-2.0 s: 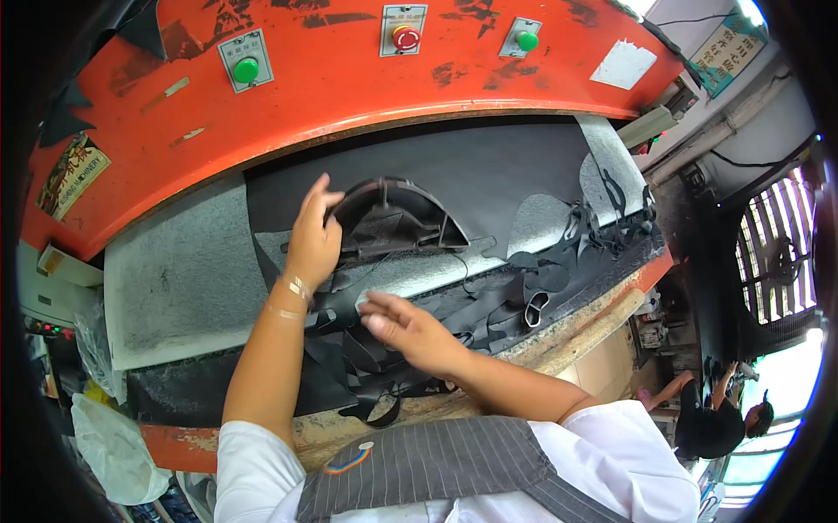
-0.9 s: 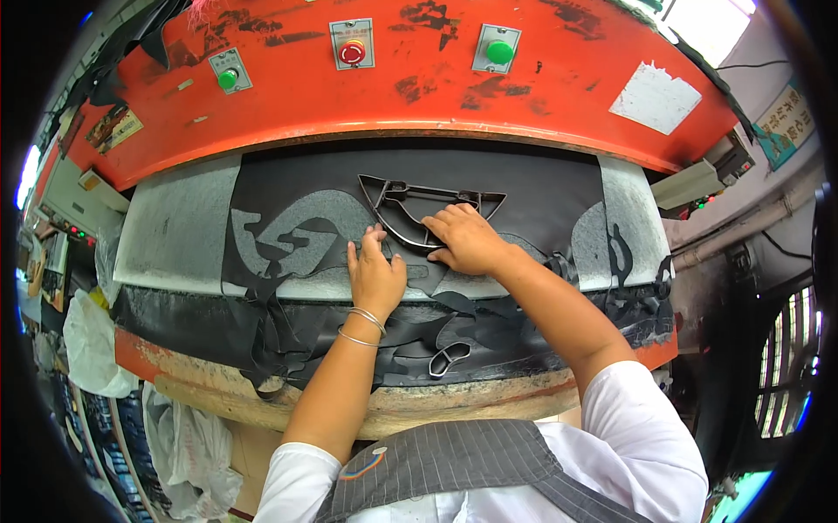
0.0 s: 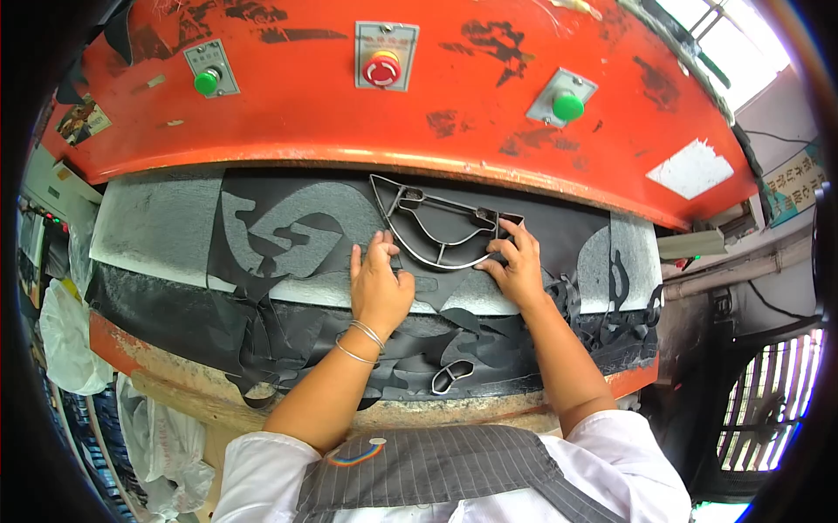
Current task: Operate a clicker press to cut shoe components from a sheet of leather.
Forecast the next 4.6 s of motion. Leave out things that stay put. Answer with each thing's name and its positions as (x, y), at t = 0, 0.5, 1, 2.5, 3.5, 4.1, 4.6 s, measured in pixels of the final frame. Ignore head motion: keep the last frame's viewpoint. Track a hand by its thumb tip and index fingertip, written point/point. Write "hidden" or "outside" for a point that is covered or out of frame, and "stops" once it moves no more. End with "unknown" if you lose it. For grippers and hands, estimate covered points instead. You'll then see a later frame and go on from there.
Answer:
large crescent-shaped steel cutting die: (443, 225) (453, 268) hidden (500, 166) (494, 200) (505, 210) (505, 210)
left hand: (400, 272)/(392, 252) (177, 162)/(188, 176) (378, 428)/(370, 422) (407, 258)/(397, 228) (404, 219)/(401, 208) (359, 191)/(351, 181) (178, 148)/(176, 180)
right hand: (477, 267)/(490, 248) (610, 174)/(661, 161) (445, 438)/(447, 403) (552, 148)/(554, 140) (517, 245)/(536, 203) (531, 236)/(563, 198) (557, 190)/(581, 192)

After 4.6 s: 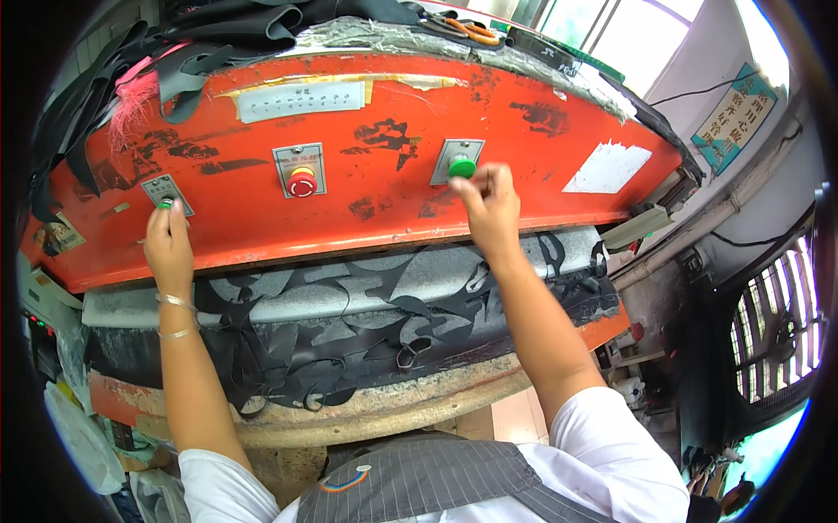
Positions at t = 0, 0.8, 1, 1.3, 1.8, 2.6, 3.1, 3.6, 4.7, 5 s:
large crescent-shaped steel cutting die: (425, 217) (425, 217) (425, 217) (409, 215) (432, 342) outside (415, 499) (500, 283) (500, 208) (496, 209)
cut black leather shoe pieces: hidden hidden hidden hidden (404, 409) outside outside hidden hidden hidden
sliding press table with wooden handle: (367, 333) (370, 305) (368, 310) (390, 349) stops
left hand: (180, 208)/(180, 232) (358, 409)/(351, 408) (360, 399)/(354, 396) (384, 350)/(382, 351) (362, 306)/(410, 338) outside outside outside (468, 255)/(461, 242) (473, 256)/(465, 243)
right hand: (449, 186)/(472, 182) (412, 413)/(408, 390) (419, 284)/(428, 243) (427, 245)/(439, 211) (444, 340)/(434, 325) outside/(414, 514) (464, 493)/(432, 458) (503, 322)/(502, 286) (511, 231)/(513, 211) (511, 232)/(515, 215)

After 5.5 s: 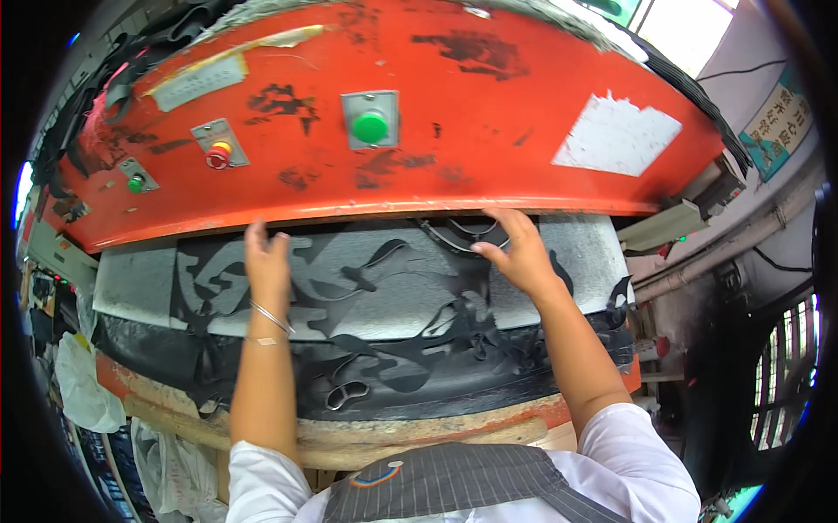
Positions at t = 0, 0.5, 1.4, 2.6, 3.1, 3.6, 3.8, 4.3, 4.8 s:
large crescent-shaped steel cutting die: (461, 234) (461, 234) (461, 234) (477, 377) stops
small curved steel cutting die: (346, 395) (346, 395) (346, 395) (337, 373) (397, 306) (469, 248) (470, 245) (469, 247) hidden
sliding press table with wooden handle: (367, 343) (367, 343) (364, 327) (351, 331) stops
left hand: (280, 234)/(262, 215) (151, 236)/(132, 221) (373, 439)/(369, 433) (335, 388)/(325, 366) (344, 365)/(340, 331) (342, 364)/(344, 340) (342, 363)/(344, 341) (245, 285)/(247, 282) (180, 302)/(182, 316)
right hand: (477, 247)/(487, 207) (368, 181)/(397, 160) (455, 409)/(453, 386) (484, 421)/(487, 404) (409, 319)/(414, 288) (469, 270)/(482, 240) (470, 267)/(484, 240) (477, 261)/(507, 225) (344, 319)/(364, 313)

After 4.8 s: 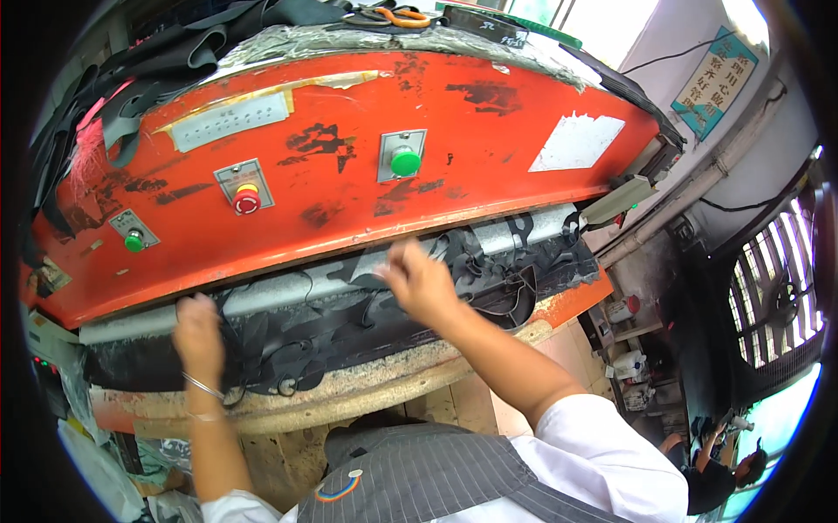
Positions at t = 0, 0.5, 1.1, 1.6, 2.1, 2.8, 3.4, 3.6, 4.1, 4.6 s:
small curved steel cutting die: hidden hidden (496, 199) (222, 316) (196, 319) hidden hidden hidden hidden (228, 367)
sliding press table with wooden handle: (360, 327) (325, 336) (306, 339) (306, 339) (306, 339) (306, 339) (300, 327) (304, 325) (317, 322) (330, 341)
left hand: (206, 302)/(207, 319) (356, 411)/(354, 412) (216, 351)/(209, 353) (200, 328)/(181, 308) (202, 330)/(176, 304) (155, 260)/(153, 269) (224, 412)/(224, 417) (223, 409)/(220, 411) (239, 380)/(233, 357) (167, 308)/(176, 308)
right hand: (377, 270)/(393, 262) (447, 293)/(452, 292) (484, 199)/(495, 208) (242, 299)/(220, 302) (216, 344)/(203, 305) (447, 124)/(491, 113) (211, 311)/(216, 308) (170, 318)/(183, 316) (174, 286)/(191, 281) (246, 390)/(245, 363)

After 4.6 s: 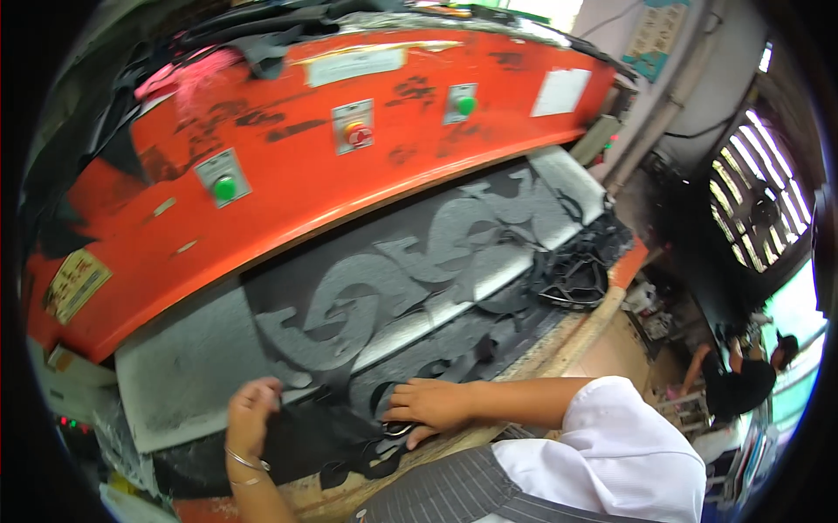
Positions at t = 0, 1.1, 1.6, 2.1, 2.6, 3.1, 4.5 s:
large crescent-shaped steel cutting die: (574, 278) (574, 278) (574, 278) (574, 278) (598, 285) (581, 307) (310, 329)
black leather sheet: (399, 248) (418, 217) (419, 238) (429, 251) (431, 265) (442, 348) (442, 348)
left hand: (267, 390)/(274, 385) (248, 317)/(243, 328) (249, 346)/(245, 359) (253, 403)/(246, 422) (366, 394)/(342, 392) (318, 428)/(304, 416) (258, 347)/(239, 319)
right hand: (407, 439)/(390, 413) (497, 181)/(515, 176) (508, 200)/(513, 192) (539, 225)/(544, 216) (611, 322)/(601, 290) (620, 332)/(616, 289) (365, 337)/(356, 302)

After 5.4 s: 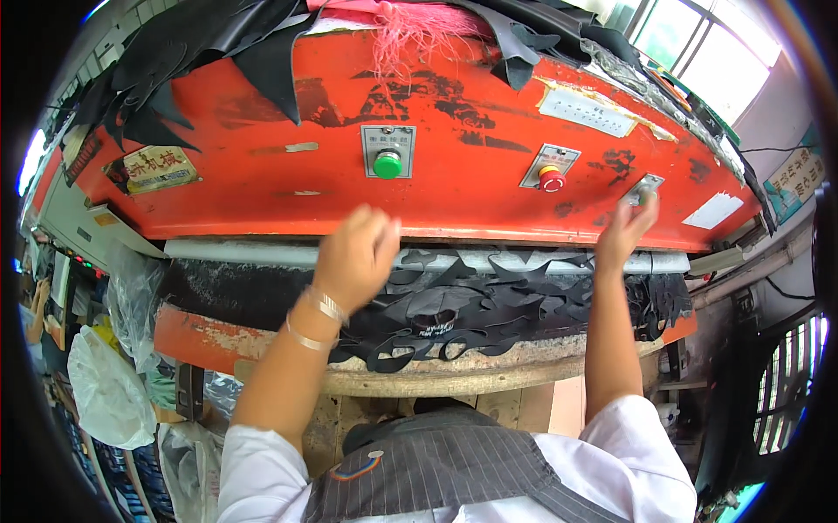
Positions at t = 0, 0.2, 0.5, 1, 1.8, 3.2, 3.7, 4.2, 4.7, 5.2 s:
large crescent-shaped steel cutting die: hidden hidden hidden (392, 217) (444, 182) (449, 191) (487, 209) (487, 209) (487, 209) (432, 189)
sliding press table with wooden handle: (426, 301) (429, 292) (424, 293) (433, 289) (433, 289) (433, 289) (433, 289) (445, 300) (439, 286) (427, 248)
left hand: (398, 235)/(385, 245) (392, 370)/(384, 370) (388, 379)/(383, 381) (388, 275)/(383, 261) (385, 220)/(375, 208) (378, 205)/(375, 202) (404, 130)/(389, 144) (413, 378)/(406, 378) (408, 378)/(402, 373) (385, 292)/(388, 289)
right hand: (611, 207)/(637, 193) (483, 383)/(482, 348) (459, 396)/(454, 374) (379, 225)/(368, 220) (483, 184)/(486, 183) (491, 233)/(501, 205) (636, 137)/(662, 143) (442, 401)/(439, 365) (445, 384)/(439, 358) (455, 221)/(475, 183)

